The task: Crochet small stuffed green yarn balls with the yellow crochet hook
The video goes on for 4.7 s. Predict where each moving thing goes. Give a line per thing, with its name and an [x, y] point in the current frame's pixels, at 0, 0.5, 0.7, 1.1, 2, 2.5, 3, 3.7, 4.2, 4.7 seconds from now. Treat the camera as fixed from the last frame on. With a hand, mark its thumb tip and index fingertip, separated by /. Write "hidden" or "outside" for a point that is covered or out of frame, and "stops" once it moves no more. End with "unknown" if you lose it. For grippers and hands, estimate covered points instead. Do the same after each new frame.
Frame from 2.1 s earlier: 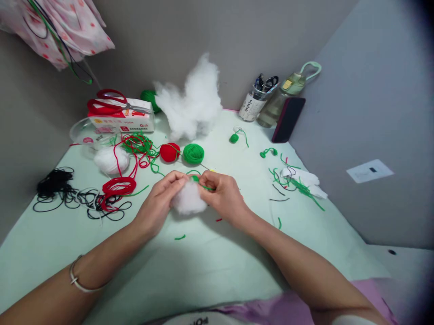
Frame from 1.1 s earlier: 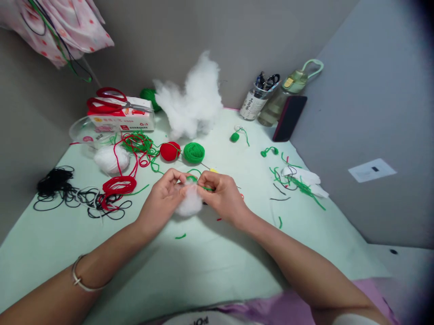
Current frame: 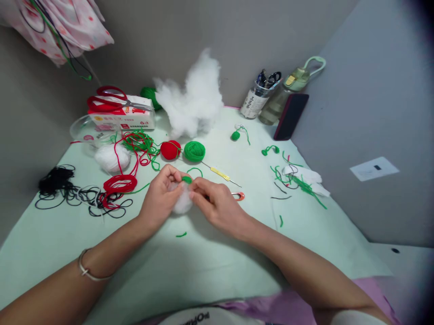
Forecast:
small tuft of white stuffing: [182, 200] [188, 199] [187, 198] [193, 200] [189, 199] [191, 198] [187, 201] [184, 197] [193, 205] [183, 205]
left hand: [193, 185]/[179, 182] [190, 185]/[181, 180] [189, 181]/[178, 180] [200, 188]/[186, 182] [194, 185]/[182, 182] [189, 178]/[185, 185] [190, 181]/[185, 174] [192, 180]/[183, 178] [198, 184]/[186, 185] [191, 181]/[181, 181]
right hand: [193, 193]/[195, 198] [199, 184]/[205, 185] [195, 189]/[196, 188] [201, 185]/[206, 191] [198, 188]/[203, 196] [199, 185]/[207, 192] [192, 190]/[195, 198] [197, 190]/[199, 193] [199, 188]/[207, 192] [193, 195]/[192, 196]

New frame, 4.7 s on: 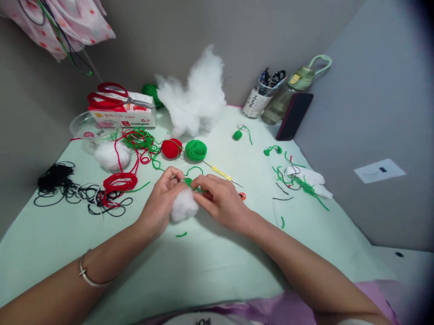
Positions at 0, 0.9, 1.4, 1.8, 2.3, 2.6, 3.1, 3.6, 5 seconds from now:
small green crochet ball: [189, 182] [193, 185] [207, 185] [192, 185] [191, 181] [196, 183] [197, 181] [197, 182] [189, 184]
small tuft of white stuffing: [184, 205] [182, 203] [197, 200] [186, 198] [188, 196] [191, 199] [192, 201] [191, 200] [187, 205]
left hand: [192, 181]/[182, 180] [193, 185]/[187, 186] [200, 186]/[189, 189] [194, 188]/[183, 183] [191, 182]/[181, 180] [194, 183]/[186, 185] [200, 188]/[189, 183] [194, 180]/[187, 186] [192, 185]/[187, 180]
right hand: [194, 195]/[193, 196] [202, 195]/[198, 196] [204, 189]/[208, 193] [190, 194]/[197, 206] [198, 185]/[202, 184] [197, 188]/[206, 196] [199, 188]/[205, 198] [199, 191]/[205, 198] [197, 201]/[194, 202]

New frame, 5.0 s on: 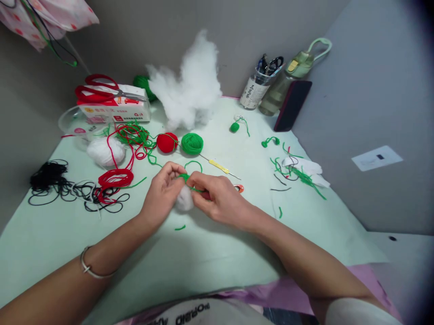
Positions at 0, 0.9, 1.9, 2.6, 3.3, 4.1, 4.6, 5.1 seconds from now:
small tuft of white stuffing: [184, 199] [182, 195] [185, 196] [188, 194] [189, 197] [189, 197] [190, 196] [192, 193]
left hand: [189, 178]/[183, 174] [188, 178]/[186, 175] [190, 176]/[183, 177] [191, 178]/[185, 180] [193, 179]/[187, 182] [194, 182]/[187, 183] [195, 180]/[196, 171] [195, 180]/[196, 170]
right hand: [194, 193]/[191, 195] [193, 190]/[198, 193] [194, 181]/[202, 184] [195, 184]/[203, 190] stops

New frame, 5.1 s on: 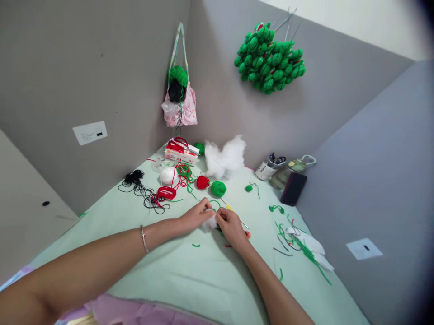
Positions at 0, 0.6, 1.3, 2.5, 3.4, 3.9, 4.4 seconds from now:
left hand: [217, 212]/[217, 207] [216, 212]/[211, 206] [219, 211]/[214, 202] [219, 209]/[210, 204] [221, 212]/[211, 206] [216, 208]/[209, 205] [215, 212]/[211, 208]
right hand: [216, 215]/[219, 223] [216, 216]/[217, 226] [221, 213]/[220, 220] [223, 210]/[225, 218] [219, 212]/[220, 223] [223, 209]/[223, 216] [217, 214]/[218, 220]

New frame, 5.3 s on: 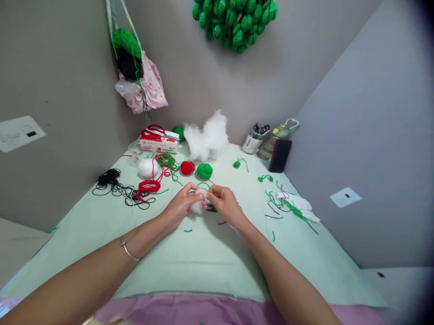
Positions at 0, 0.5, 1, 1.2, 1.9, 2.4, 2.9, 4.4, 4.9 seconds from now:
right hand: [206, 194]/[211, 202] [200, 198]/[199, 208] [204, 195]/[207, 198] [201, 195]/[210, 205] [204, 200]/[204, 207] [206, 197]/[208, 204] [202, 201]/[205, 206] [200, 200]/[202, 207] [208, 190]/[212, 199]

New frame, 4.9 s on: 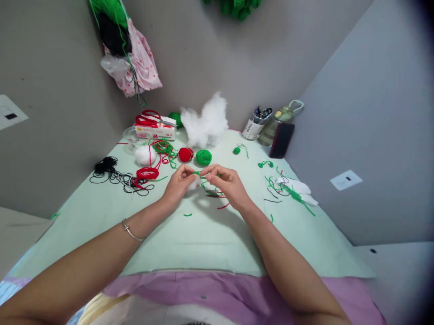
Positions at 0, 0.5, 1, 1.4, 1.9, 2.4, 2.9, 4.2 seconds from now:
left hand: [199, 175]/[193, 174] [203, 177]/[196, 176] [203, 179]/[195, 178] [203, 174]/[198, 176] [202, 180]/[195, 179] [204, 177]/[198, 175] [202, 178]/[195, 176] [205, 178]/[203, 174]
right hand: [207, 175]/[211, 183] [203, 181]/[208, 188] [202, 185]/[203, 190] [205, 178]/[208, 185] [203, 187]/[208, 191] [205, 175]/[211, 184] [200, 184]/[204, 190] [205, 177]/[210, 186]

